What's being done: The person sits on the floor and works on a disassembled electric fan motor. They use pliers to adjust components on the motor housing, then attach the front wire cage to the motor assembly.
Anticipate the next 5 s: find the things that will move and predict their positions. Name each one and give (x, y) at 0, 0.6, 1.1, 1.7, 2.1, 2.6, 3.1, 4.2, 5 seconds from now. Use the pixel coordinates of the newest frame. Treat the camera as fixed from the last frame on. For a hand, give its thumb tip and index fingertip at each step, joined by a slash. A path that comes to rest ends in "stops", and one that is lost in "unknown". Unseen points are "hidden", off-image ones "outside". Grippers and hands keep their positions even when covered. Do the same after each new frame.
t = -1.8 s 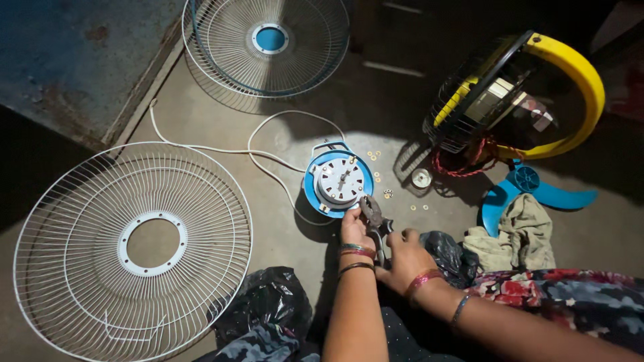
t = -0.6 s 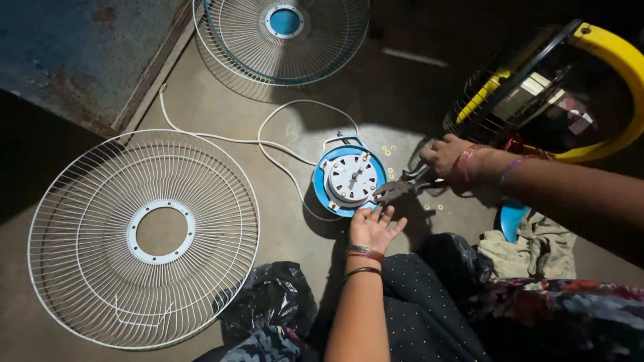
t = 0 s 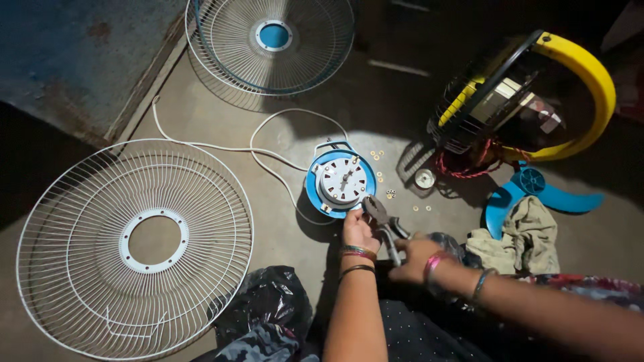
metal pliers with dark handles: (382, 221) (399, 211) (393, 191) (392, 195) (390, 217) (392, 230) (400, 203) (395, 199) (412, 241)
right hand: (394, 276)/(395, 245) (437, 251)/(422, 224) (451, 199)/(434, 189) (446, 213)/(425, 197) (412, 264)/(413, 240) (409, 285)/(410, 250) (442, 239)/(427, 214) (444, 224)/(438, 205) (407, 273)/(417, 269)

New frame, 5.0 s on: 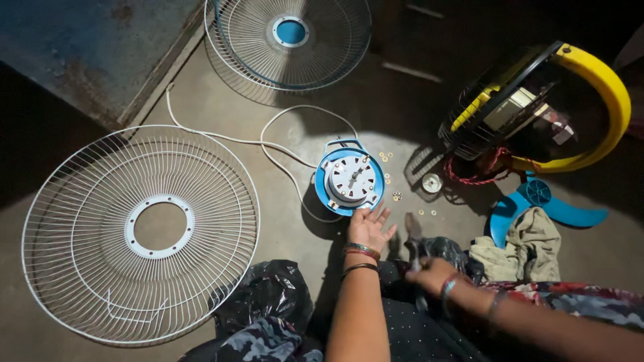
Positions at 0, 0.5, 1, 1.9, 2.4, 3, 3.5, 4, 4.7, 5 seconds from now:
metal pliers with dark handles: (416, 244) (406, 246) (400, 256) stops
right hand: (409, 276)/(419, 273) (396, 227)/(401, 210) (373, 201)/(376, 199) (371, 202)/(378, 196) (372, 200)/(383, 200) (377, 205)/(375, 200) (372, 198)/(381, 196) (374, 203)/(379, 199) (378, 205)/(384, 198) (375, 202)/(381, 193)

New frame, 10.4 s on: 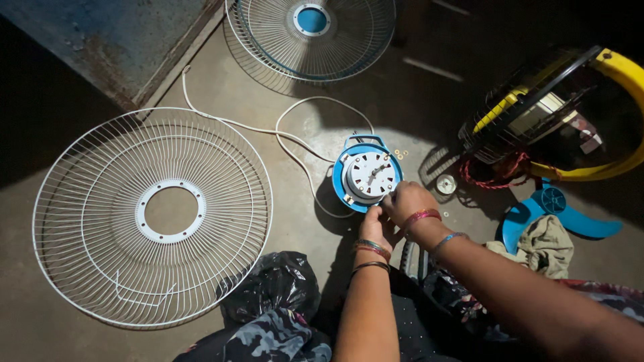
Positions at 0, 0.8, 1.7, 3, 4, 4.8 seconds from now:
fan motor in blue housing: (367, 177) (366, 178) (364, 183) (364, 182) (362, 181) (354, 183)
left hand: (380, 207)/(387, 203) (380, 207)/(390, 202) (394, 221)/(389, 218) (401, 224)/(403, 203) (395, 220)/(395, 201) (397, 205)/(389, 205)
right hand: (388, 197)/(400, 196) (389, 198)/(396, 194) (388, 206)/(384, 203) (388, 199)/(382, 195) (394, 198)/(381, 195) (383, 199)/(374, 198)

